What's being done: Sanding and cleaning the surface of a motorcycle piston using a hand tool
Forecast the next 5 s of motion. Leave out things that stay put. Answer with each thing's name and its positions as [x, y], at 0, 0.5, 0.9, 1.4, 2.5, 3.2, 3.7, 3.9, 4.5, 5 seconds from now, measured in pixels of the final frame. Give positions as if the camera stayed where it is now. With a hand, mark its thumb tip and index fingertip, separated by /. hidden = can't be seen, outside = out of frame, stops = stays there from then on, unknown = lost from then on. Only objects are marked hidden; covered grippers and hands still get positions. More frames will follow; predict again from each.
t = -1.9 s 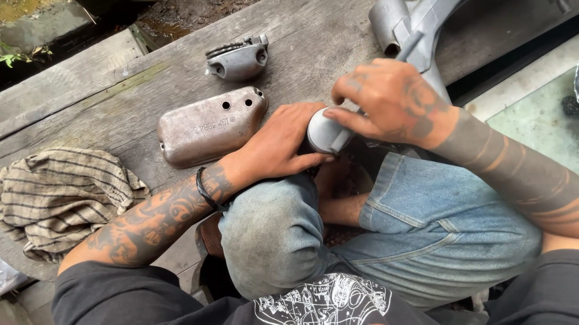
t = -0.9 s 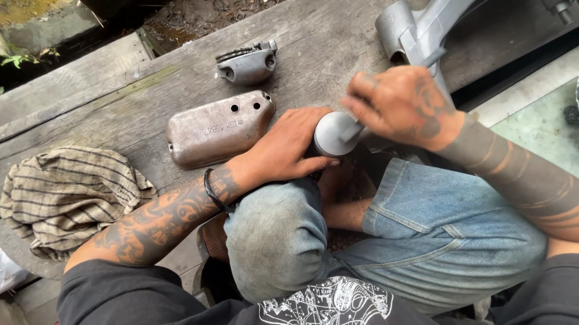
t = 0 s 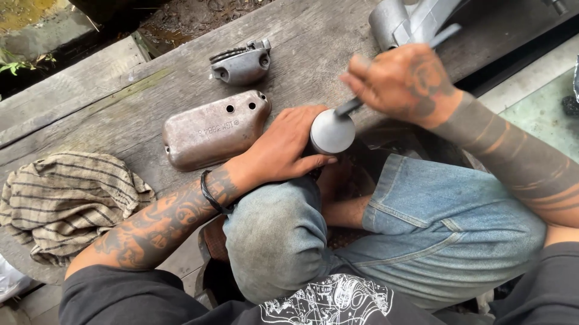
small gray wire brush: [396, 70] [386, 95] [380, 99] [412, 61] [399, 60] [385, 91] [394, 80] [380, 88] [373, 103] [385, 73]
right hand: [343, 81]/[370, 81] [337, 104]/[361, 101] [334, 111]/[357, 106] [363, 50]/[390, 73] [359, 56]/[391, 63] [333, 104]/[358, 99] [335, 96]/[358, 94] [329, 98]/[351, 96] [330, 115]/[349, 107] [342, 81]/[364, 81]

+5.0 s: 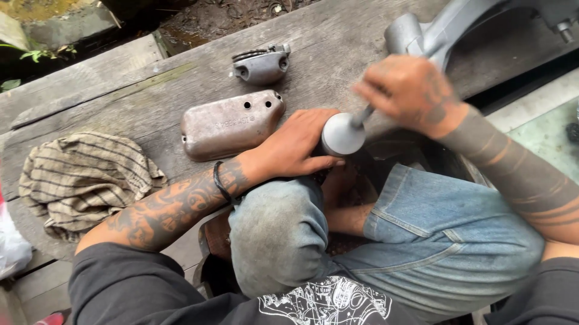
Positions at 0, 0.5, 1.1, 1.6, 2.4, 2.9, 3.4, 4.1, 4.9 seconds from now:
small gray wire brush: [398, 83] [404, 98] [412, 74] [388, 104] [423, 75] [410, 75] [400, 87] [404, 75] [400, 86]
right hand: [356, 88]/[377, 89] [357, 99]/[373, 101] [361, 79]/[384, 83] [349, 101]/[366, 104] [377, 62]/[392, 75] [377, 63]/[391, 64] [354, 81]/[363, 81] [371, 68]/[382, 72] [352, 94]/[361, 89]

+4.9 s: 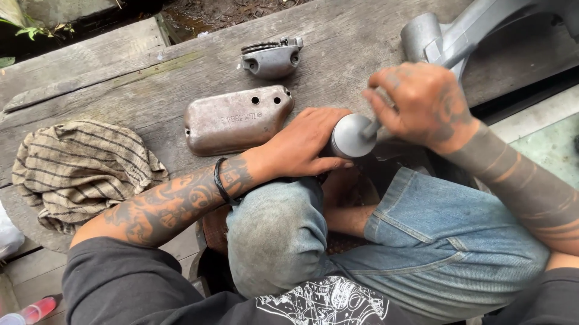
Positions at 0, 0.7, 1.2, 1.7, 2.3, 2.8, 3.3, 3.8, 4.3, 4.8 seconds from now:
small gray wire brush: [416, 90] [411, 96] [421, 96] [488, 173] [495, 209] [407, 141] [418, 110] [414, 108] [419, 99] [403, 119]
right hand: [365, 95]/[375, 90] [367, 93]/[375, 88] [365, 94]/[374, 83] [386, 163]/[440, 159] [431, 183]/[419, 189] [355, 165]/[372, 142] [348, 153]/[371, 127] [355, 143]/[379, 123] [353, 136]/[381, 119] [346, 153]/[372, 136]

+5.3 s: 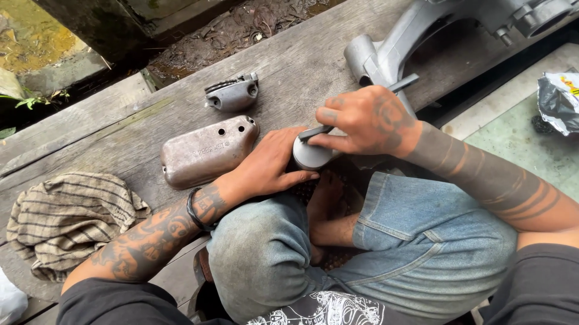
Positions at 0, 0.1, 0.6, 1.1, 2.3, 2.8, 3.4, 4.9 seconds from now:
small gray wire brush: [358, 107] [356, 121] [344, 127] [352, 124] [354, 118] [354, 122] [359, 110] [341, 131]
right hand: [309, 147]/[329, 131] [306, 157]/[325, 139] [300, 159]/[319, 144] [303, 158]/[325, 144] [307, 149]/[325, 131] [309, 157]/[321, 135] [309, 144]/[325, 124] [298, 167]/[321, 151]

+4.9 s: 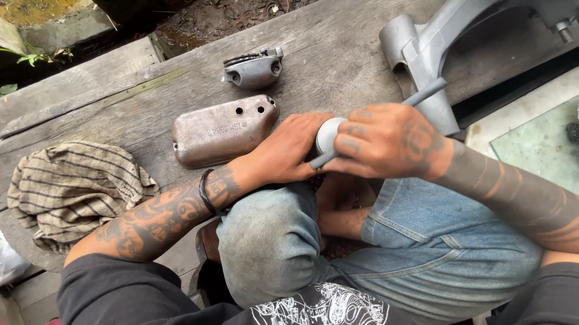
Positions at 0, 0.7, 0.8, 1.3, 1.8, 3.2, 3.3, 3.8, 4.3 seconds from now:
small gray wire brush: [378, 124] [393, 109] [398, 101] [383, 118] [392, 114] [388, 107] [369, 121] [384, 89] [381, 103]
right hand: [325, 159]/[352, 143] [335, 138]/[361, 125] [338, 138]/[363, 125] [328, 148]/[357, 135] [331, 148]/[357, 132] [330, 154]/[350, 130] [323, 164]/[342, 137] [338, 137]/[358, 110] [324, 165]/[350, 127]

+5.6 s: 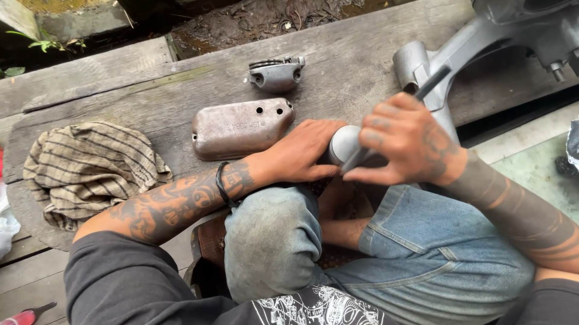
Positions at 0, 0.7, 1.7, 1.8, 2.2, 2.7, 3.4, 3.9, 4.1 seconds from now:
small gray wire brush: [396, 120] [393, 121] [384, 127] [395, 112] [409, 105] [385, 121] [396, 104] [392, 114] [408, 92]
right hand: [342, 174]/[374, 143] [340, 181]/[375, 150] [340, 186]/[364, 152] [345, 172]/[371, 139] [347, 170]/[374, 136] [344, 177]/[368, 144] [349, 166]/[374, 136] [351, 174]/[372, 146] [357, 159]/[378, 129]

